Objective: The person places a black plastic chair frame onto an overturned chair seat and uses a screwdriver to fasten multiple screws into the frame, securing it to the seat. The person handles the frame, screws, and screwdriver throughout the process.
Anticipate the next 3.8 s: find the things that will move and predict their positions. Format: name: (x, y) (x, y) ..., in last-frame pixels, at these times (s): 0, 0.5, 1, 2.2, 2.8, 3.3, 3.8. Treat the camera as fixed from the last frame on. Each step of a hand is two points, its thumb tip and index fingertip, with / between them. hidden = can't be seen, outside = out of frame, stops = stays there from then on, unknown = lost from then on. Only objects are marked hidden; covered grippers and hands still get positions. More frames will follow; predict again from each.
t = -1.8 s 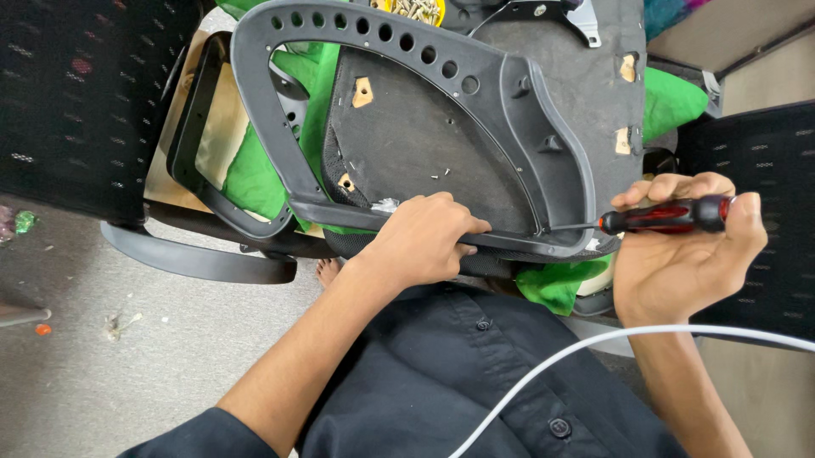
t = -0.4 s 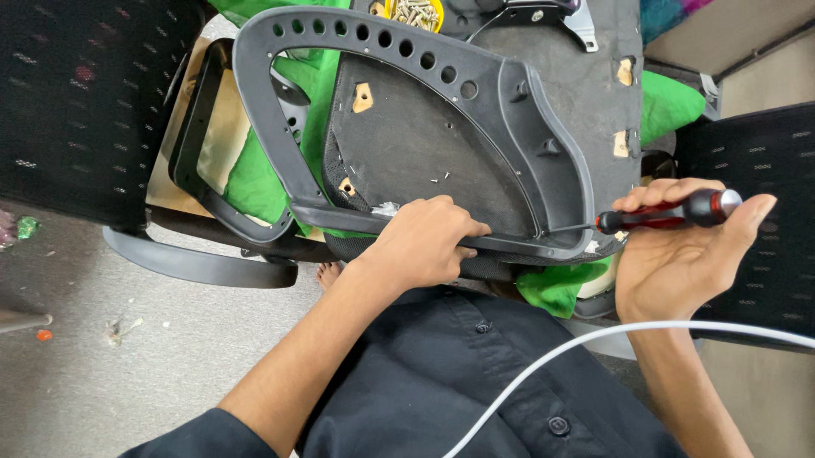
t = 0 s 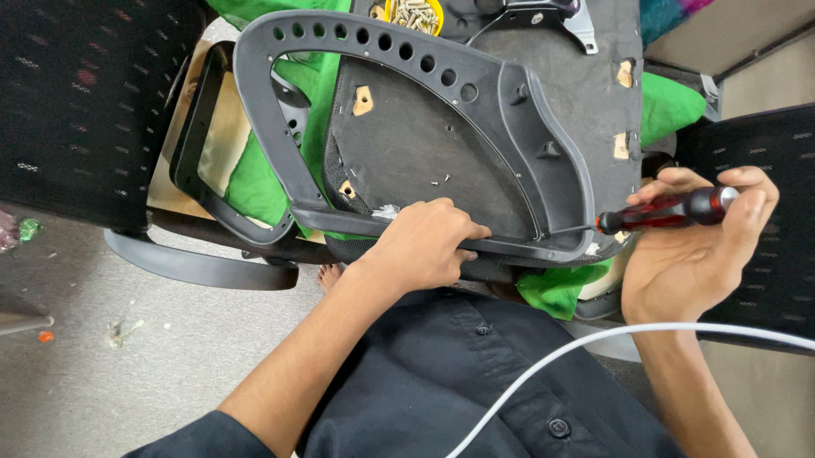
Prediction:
right hand: (751, 209)/(714, 191) (746, 214)/(712, 202) (683, 198)/(701, 200) (691, 202)/(692, 196) (723, 216)/(722, 202) (723, 211)/(712, 207) (743, 222)/(724, 216)

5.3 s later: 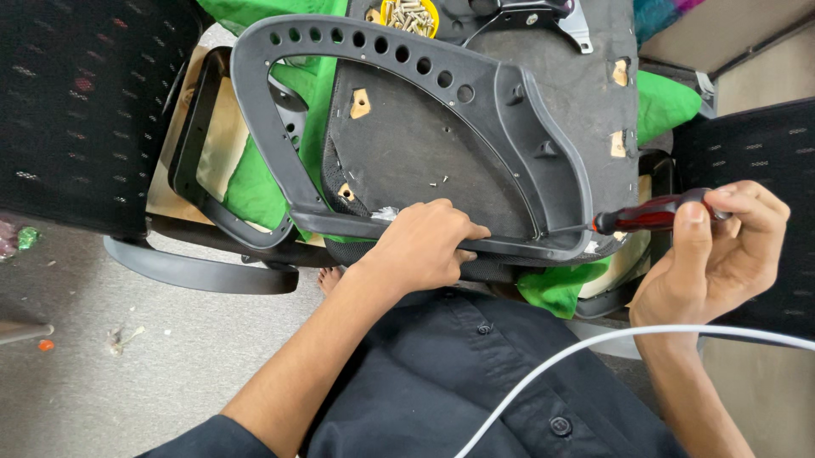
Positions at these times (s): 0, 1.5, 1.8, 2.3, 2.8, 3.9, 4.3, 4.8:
red and black screwdriver: (651, 215) (665, 220) (657, 215) (660, 215) (669, 221) (671, 226) (664, 225) (657, 215)
left hand: (468, 259)/(484, 234) (468, 258)/(484, 235) (469, 257)/(484, 234) (470, 255)/(485, 232) (472, 255)/(486, 232) (537, 204)/(527, 212) stops
right hand: (695, 206)/(705, 206) (718, 208)/(719, 206) (693, 198)/(715, 189) (688, 209)/(734, 182) (702, 238)/(753, 192) (699, 240)/(735, 195) (669, 226)/(757, 189) (685, 221)/(732, 175)

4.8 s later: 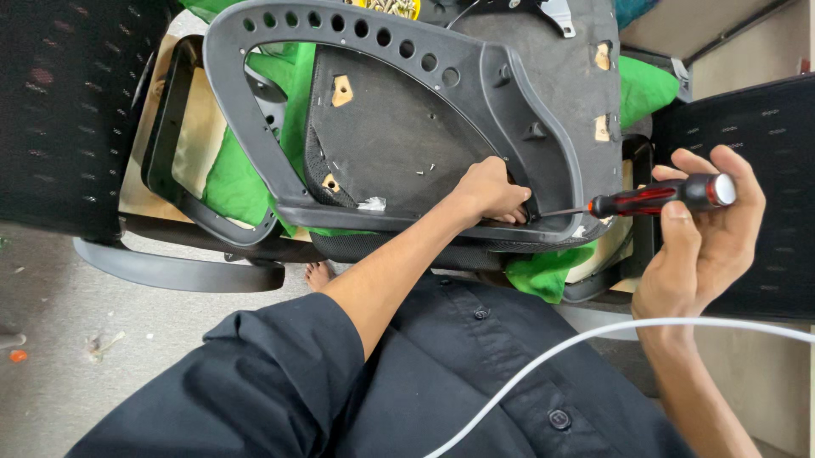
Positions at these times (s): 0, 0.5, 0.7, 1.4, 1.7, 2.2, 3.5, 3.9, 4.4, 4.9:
red and black screwdriver: (647, 200) (628, 196) (632, 200) (637, 200) (644, 199) (640, 200) (669, 187) (682, 195) (673, 195) (669, 193)
left hand: (522, 192)/(512, 196) (521, 191)/(514, 198) (522, 190)/(514, 197) (523, 192)/(515, 199) (523, 192)/(513, 200) (521, 191)/(512, 193) (519, 204)/(519, 199) (529, 218)/(536, 214) (528, 223)/(534, 222) (530, 227)/(531, 224)
right hand: (674, 205)/(719, 158) (633, 211)/(714, 153) (651, 209)/(696, 163) (653, 205)/(695, 163) (665, 216)/(739, 160) (651, 196)/(727, 154) (707, 195)/(768, 162) (720, 207)/(785, 170) (712, 203)/(773, 171) (699, 194)/(763, 165)

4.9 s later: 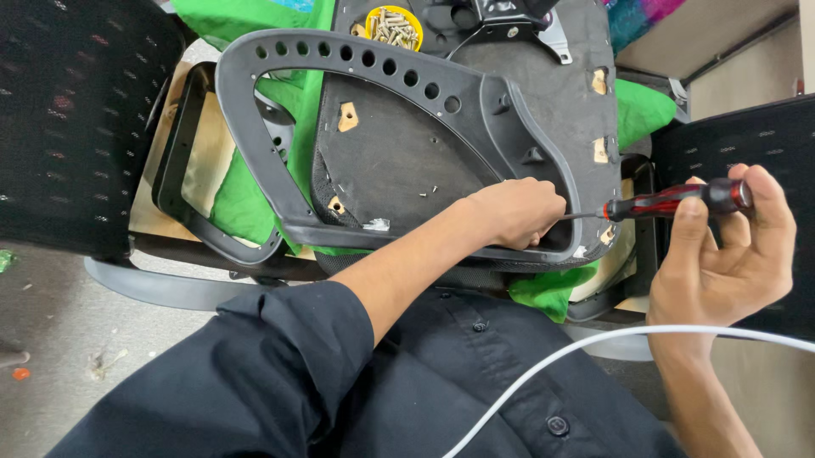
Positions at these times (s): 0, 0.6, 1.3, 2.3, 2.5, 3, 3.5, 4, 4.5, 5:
left hand: (529, 238)/(530, 234) (551, 246)/(543, 224) (551, 250)/(554, 239) (544, 243)/(544, 233) (558, 249)/(545, 235) (551, 246)/(546, 239) (544, 231)/(547, 223) (559, 246)/(546, 229) (569, 247)/(551, 236) (558, 251)/(547, 237)
right hand: (690, 204)/(750, 175) (676, 207)/(735, 178) (672, 206)/(729, 180) stops

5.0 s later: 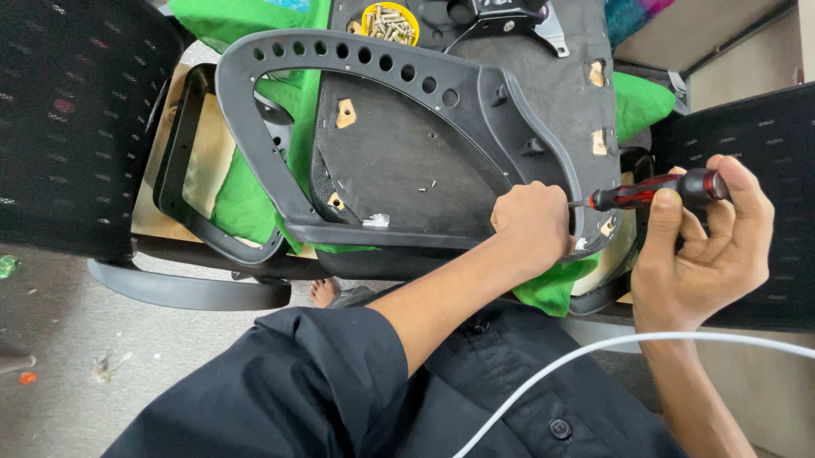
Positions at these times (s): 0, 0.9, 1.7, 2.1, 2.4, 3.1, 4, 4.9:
red and black screwdriver: (643, 193) (641, 198) (644, 192) (644, 192) (644, 193) (643, 193) (641, 190) (611, 146)
left hand: (556, 246)/(545, 232) (545, 235)/(538, 217) (553, 234)/(536, 219) (556, 236)/(535, 218) (556, 240)/(542, 221) (549, 232)/(540, 213) (434, 173)/(427, 169) (487, 181)/(488, 181)
right hand: (663, 201)/(719, 170) (664, 200)/(718, 173) (664, 196)/(720, 167) (665, 198)/(719, 170) (665, 201)/(721, 171) (664, 197)/(720, 170) (663, 199)/(718, 169) (633, 149)/(685, 114)

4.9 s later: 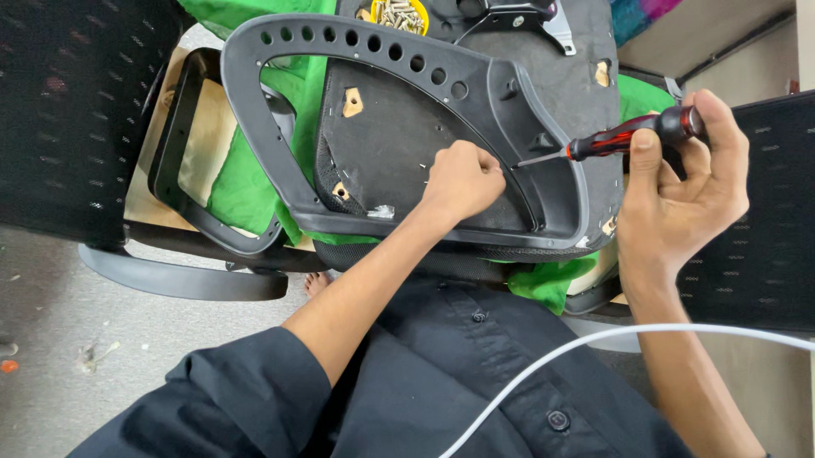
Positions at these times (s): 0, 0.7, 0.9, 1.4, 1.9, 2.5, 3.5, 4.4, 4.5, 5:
red and black screwdriver: (619, 139) (614, 136) (606, 131) (605, 142) (603, 139) (604, 135) (603, 133) (608, 131) (609, 132) (602, 135)
left hand: (492, 173)/(492, 173) (502, 180)/(519, 179) (502, 180)/(517, 180) (507, 165)/(515, 176) stops
right hand: (640, 142)/(694, 107) (637, 123)/(683, 87) (629, 134)/(667, 88) (680, 110)/(659, 117) (673, 109)/(643, 125) (691, 100)/(648, 109) (609, 125)/(651, 85) (632, 131)/(644, 88) (629, 126)/(643, 95) (611, 123)/(655, 84)

